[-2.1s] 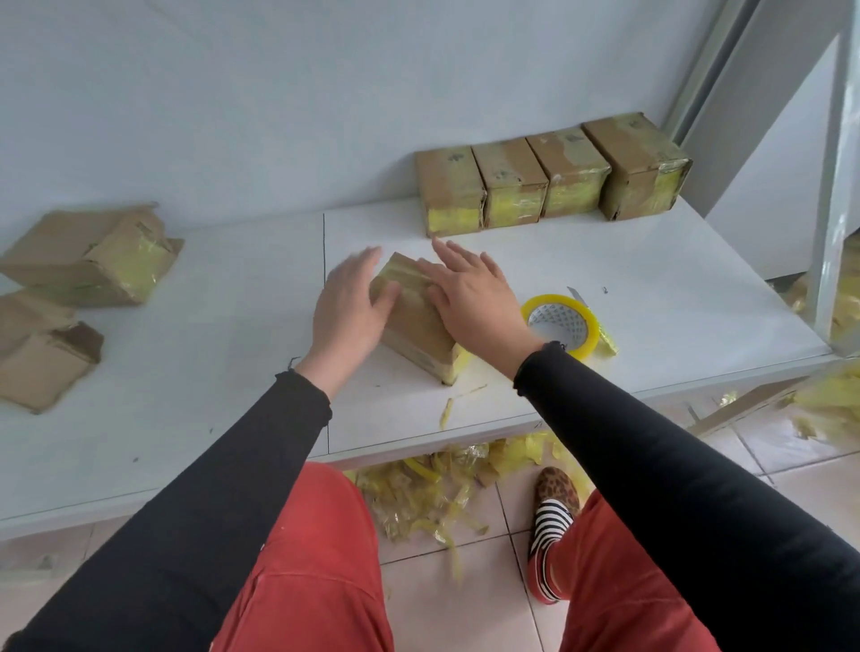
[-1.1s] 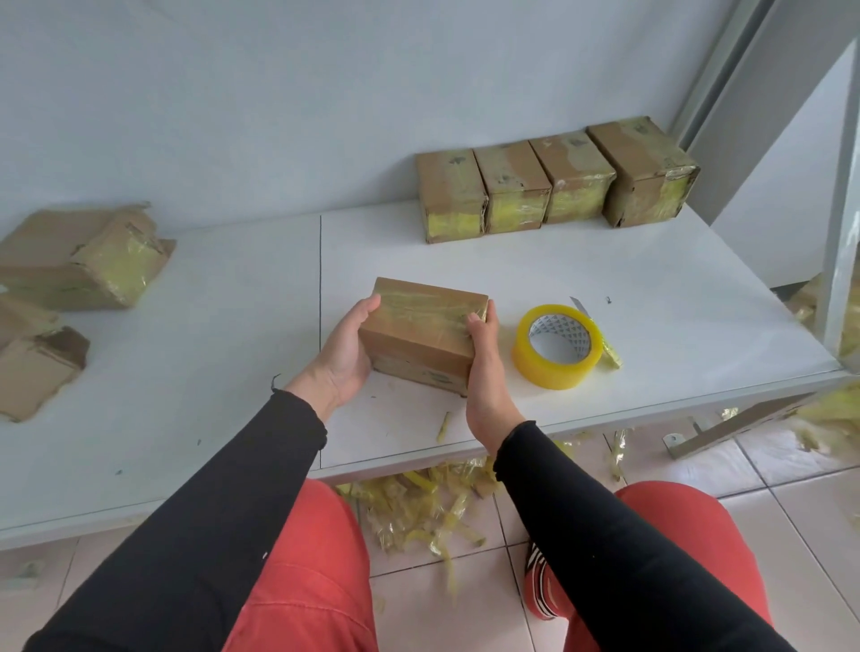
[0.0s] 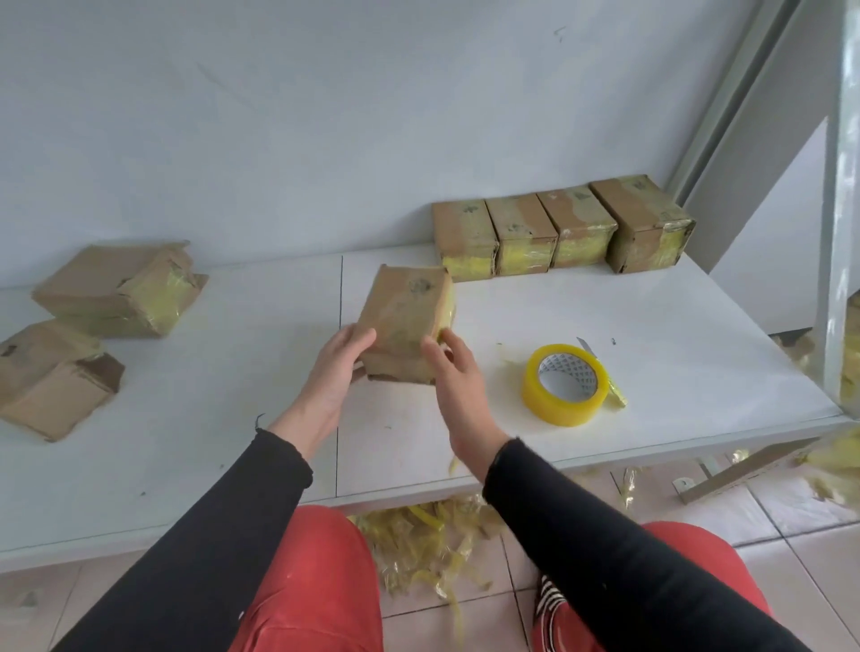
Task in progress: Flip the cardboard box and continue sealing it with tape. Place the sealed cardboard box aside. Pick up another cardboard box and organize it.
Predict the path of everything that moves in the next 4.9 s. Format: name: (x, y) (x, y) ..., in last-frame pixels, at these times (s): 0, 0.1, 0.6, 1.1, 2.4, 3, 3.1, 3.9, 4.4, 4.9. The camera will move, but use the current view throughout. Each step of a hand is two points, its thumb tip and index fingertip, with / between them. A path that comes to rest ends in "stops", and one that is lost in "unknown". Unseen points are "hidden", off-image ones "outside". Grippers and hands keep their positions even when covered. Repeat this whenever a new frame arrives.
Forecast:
small taped cardboard box: (404, 323) (391, 297) (401, 246) (409, 246) stops
cardboard box with torn hole: (121, 289) (121, 289) (121, 289) (121, 289) (199, 294) (403, 367) (409, 373) (416, 359) (423, 358) (427, 366)
left hand: (371, 331)/(380, 331) (364, 310)/(372, 307) (384, 247)/(391, 246) (363, 274)/(348, 259) (155, 299)/(150, 288) (485, 418)/(478, 397) (454, 391)/(461, 373) (380, 329)/(382, 330) (381, 321)/(379, 340) (386, 343)/(365, 313)
right hand: (423, 339)/(435, 328) (410, 310)/(413, 299) (413, 256)/(432, 245) (405, 285)/(414, 252) (215, 292)/(230, 278) (460, 314)/(461, 289) (474, 317)/(478, 291) (457, 352)/(459, 324) (468, 355)/(463, 330) (459, 355)/(458, 327)

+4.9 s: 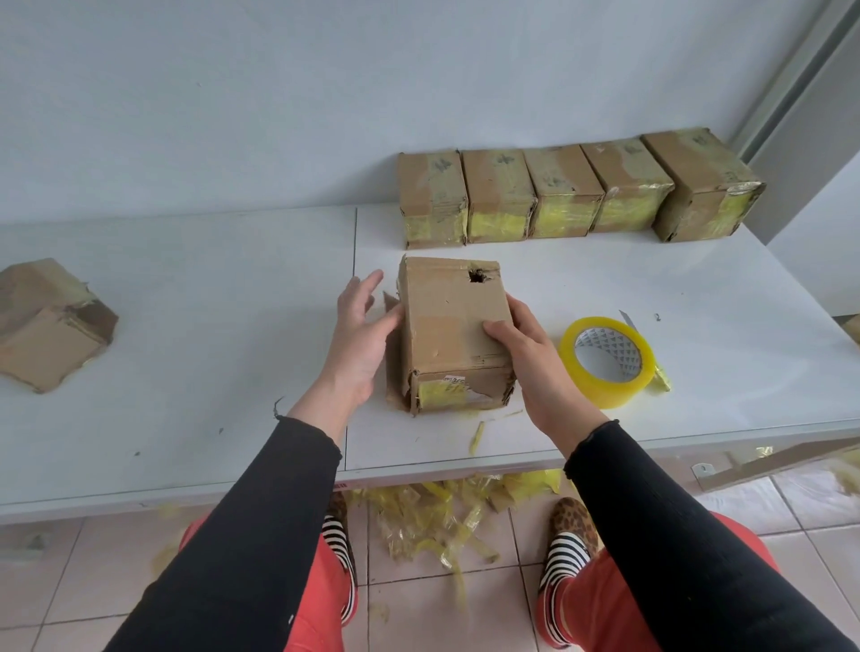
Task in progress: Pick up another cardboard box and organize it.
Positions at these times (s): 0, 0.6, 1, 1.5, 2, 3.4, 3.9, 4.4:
cardboard box with torn hole: (453, 333) (461, 342) (466, 339) (478, 343) (479, 346) (475, 342) (474, 332) (482, 341)
left hand: (406, 305)/(384, 270) (423, 298)/(423, 295) (425, 300)/(455, 314) (450, 297)/(425, 265) (454, 309)/(425, 266) (440, 311)/(438, 303) (440, 294)/(447, 284) (597, 326)/(592, 283)
right hand: (490, 323)/(489, 292) (489, 307)/(495, 286) (490, 300)/(488, 277) (494, 271)/(483, 284) (492, 274)/(477, 289) (509, 263)/(492, 279) (496, 292)/(497, 274) (670, 350)/(655, 341)

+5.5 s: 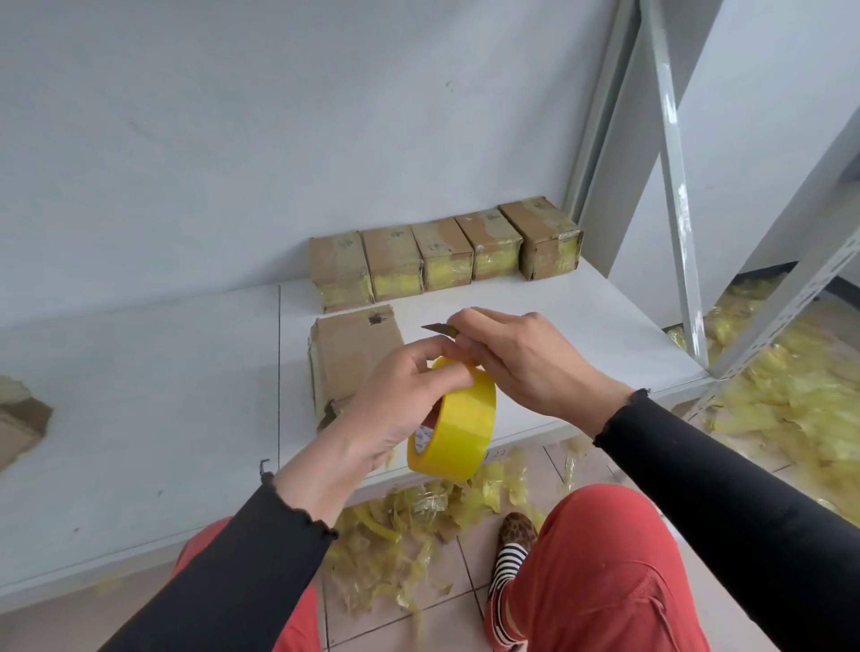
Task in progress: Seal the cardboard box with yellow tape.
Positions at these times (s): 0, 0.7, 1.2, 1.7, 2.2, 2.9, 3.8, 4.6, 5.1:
cardboard box with torn hole: (355, 360) (355, 360) (355, 360) (355, 360) (355, 360) (365, 365) (362, 365) (356, 331) (354, 333)
yellow tape roll: (453, 421) (401, 378) (404, 411) (419, 439) (415, 432) (415, 435) (413, 432) (387, 387) (391, 429)
small utility knife: (450, 332) (444, 422) (448, 424) (450, 413) (438, 405) (436, 405) (435, 404) (413, 380) (414, 393)
left hand: (475, 376)/(478, 371) (399, 338)/(406, 329) (396, 339)/(395, 348) (369, 269)/(367, 275) (377, 289)/(373, 296) (382, 306)/(363, 307) (421, 322)/(389, 294) (426, 324)/(384, 284) (422, 319)/(389, 282)
right hand: (464, 329)/(459, 332) (388, 438)/(390, 412) (407, 413)/(392, 435) (420, 414)/(409, 427) (414, 401)/(413, 424) (411, 399)/(414, 407) (407, 389)/(411, 397) (393, 370)/(397, 373) (397, 390)/(390, 406)

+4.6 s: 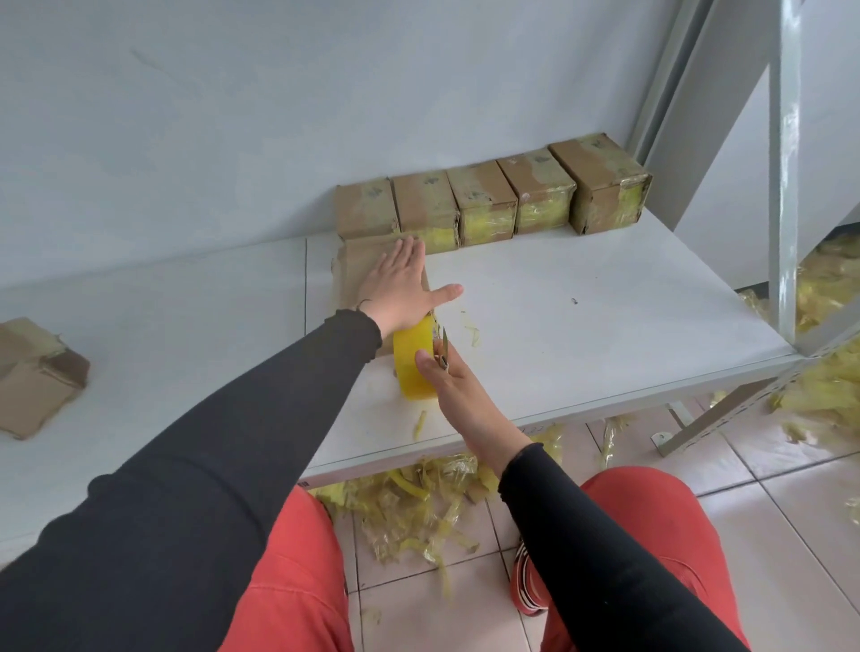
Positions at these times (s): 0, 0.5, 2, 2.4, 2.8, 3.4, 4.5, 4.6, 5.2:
yellow tape roll: (415, 356) (418, 402) (420, 396) (413, 404) (401, 400) (393, 414) (417, 354) (409, 350) (418, 370)
small utility knife: (443, 351) (446, 364) (454, 336) (434, 296) (426, 294) (459, 391) (450, 340) (446, 342) (437, 351)
left hand: (460, 286)/(415, 239) (456, 280)/(420, 237) (420, 346)/(419, 353) (420, 352)/(422, 360) (400, 356)/(400, 355) (390, 353)/(387, 370) (411, 193)/(406, 197) (407, 196)/(402, 200) (406, 228)/(400, 238)
right hand: (422, 340)/(426, 340) (426, 361)/(418, 377) (459, 322)/(482, 337) (415, 302)/(417, 286) (406, 326)/(420, 290) (430, 376)/(415, 403) (418, 322)/(414, 291) (415, 326)/(409, 293) (421, 340)/(409, 316)

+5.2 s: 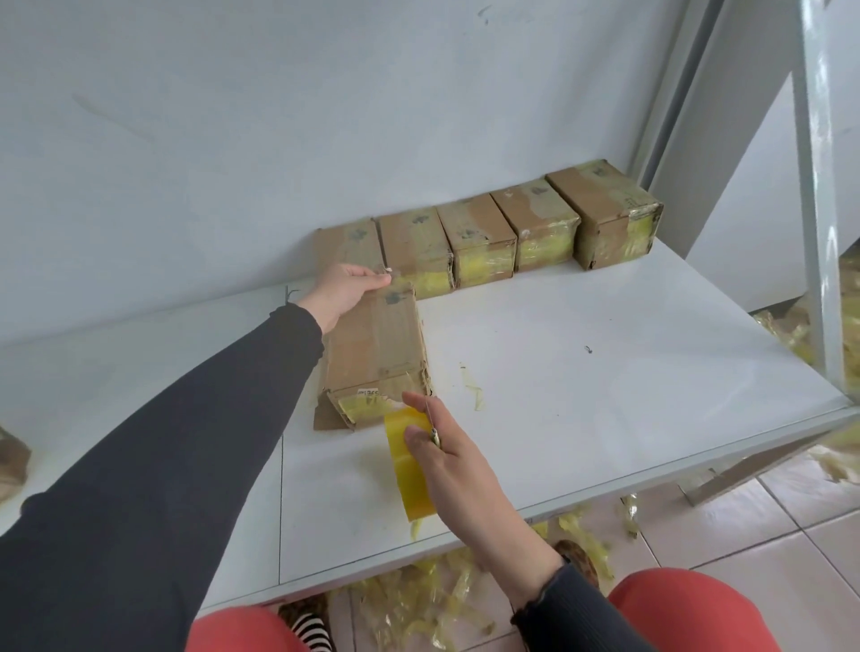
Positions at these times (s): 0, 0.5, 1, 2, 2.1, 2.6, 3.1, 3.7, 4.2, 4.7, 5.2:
cardboard box with torn hole: (374, 354) (371, 386) (373, 386) (359, 396) (361, 398) (371, 402) (364, 385) (352, 395) (356, 380) (344, 379) (347, 377)
yellow tape roll: (413, 461) (429, 473) (430, 473) (440, 481) (446, 491) (470, 511) (452, 421) (383, 315) (441, 454) (428, 408) (382, 350)
small utility knife: (435, 436) (450, 426) (450, 428) (456, 437) (464, 445) (480, 445) (535, 405) (447, 342) (484, 446) (491, 409) (435, 370)
left hand: (394, 277)/(389, 286) (360, 341)/(350, 346) (395, 290)/(375, 326) (455, 363)/(397, 309) (464, 373)/(399, 308) (404, 425)/(365, 335) (382, 341)/(382, 343) (380, 383)/(366, 298) (384, 373)/(374, 288) (364, 325)/(372, 304) (345, 321)/(377, 292)
right hand: (414, 423)/(399, 392) (426, 435)/(404, 411) (430, 436)/(405, 413) (426, 443)/(432, 452) (435, 452)/(444, 462) (452, 455)/(462, 469) (488, 399)/(458, 403) (403, 288)/(383, 310) (445, 411)/(442, 446) (449, 383)/(424, 388) (402, 335)/(381, 342)

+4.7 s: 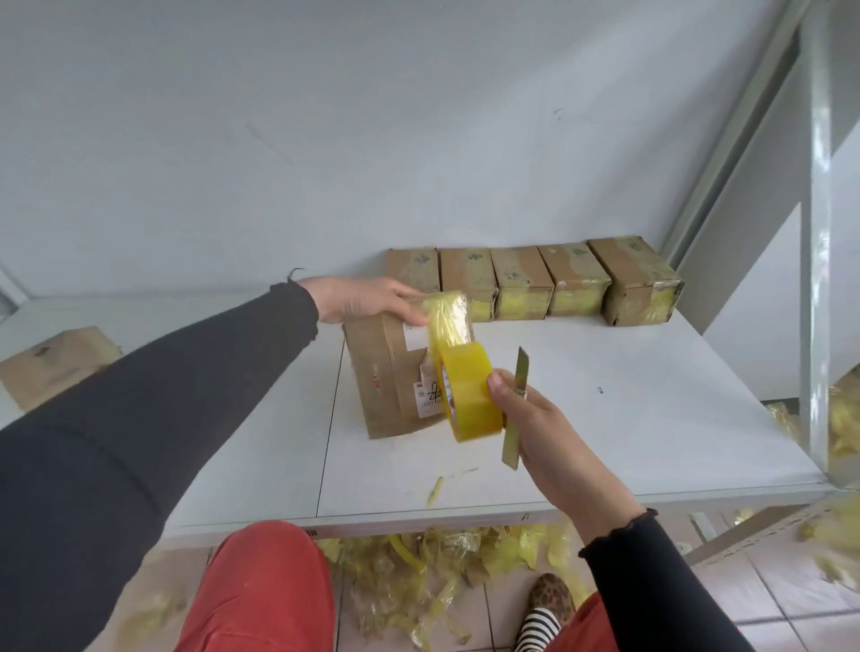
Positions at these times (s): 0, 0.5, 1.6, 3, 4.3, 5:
yellow tape roll: (469, 391) (440, 344) (453, 456) (430, 468) (414, 474) (437, 478)
small utility knife: (516, 401) (477, 367) (480, 443) (484, 403) hidden (497, 397)
left hand: (427, 326)/(432, 313) (405, 323)/(434, 306) (465, 338)/(437, 315) (437, 410)/(439, 424) (427, 422)/(430, 431) (453, 446)/(461, 434)
right hand: (489, 374)/(467, 377) (459, 335)/(439, 339) (458, 420)/(454, 446) (457, 407)/(482, 414) (464, 377)/(441, 362) (502, 399)/(500, 411)

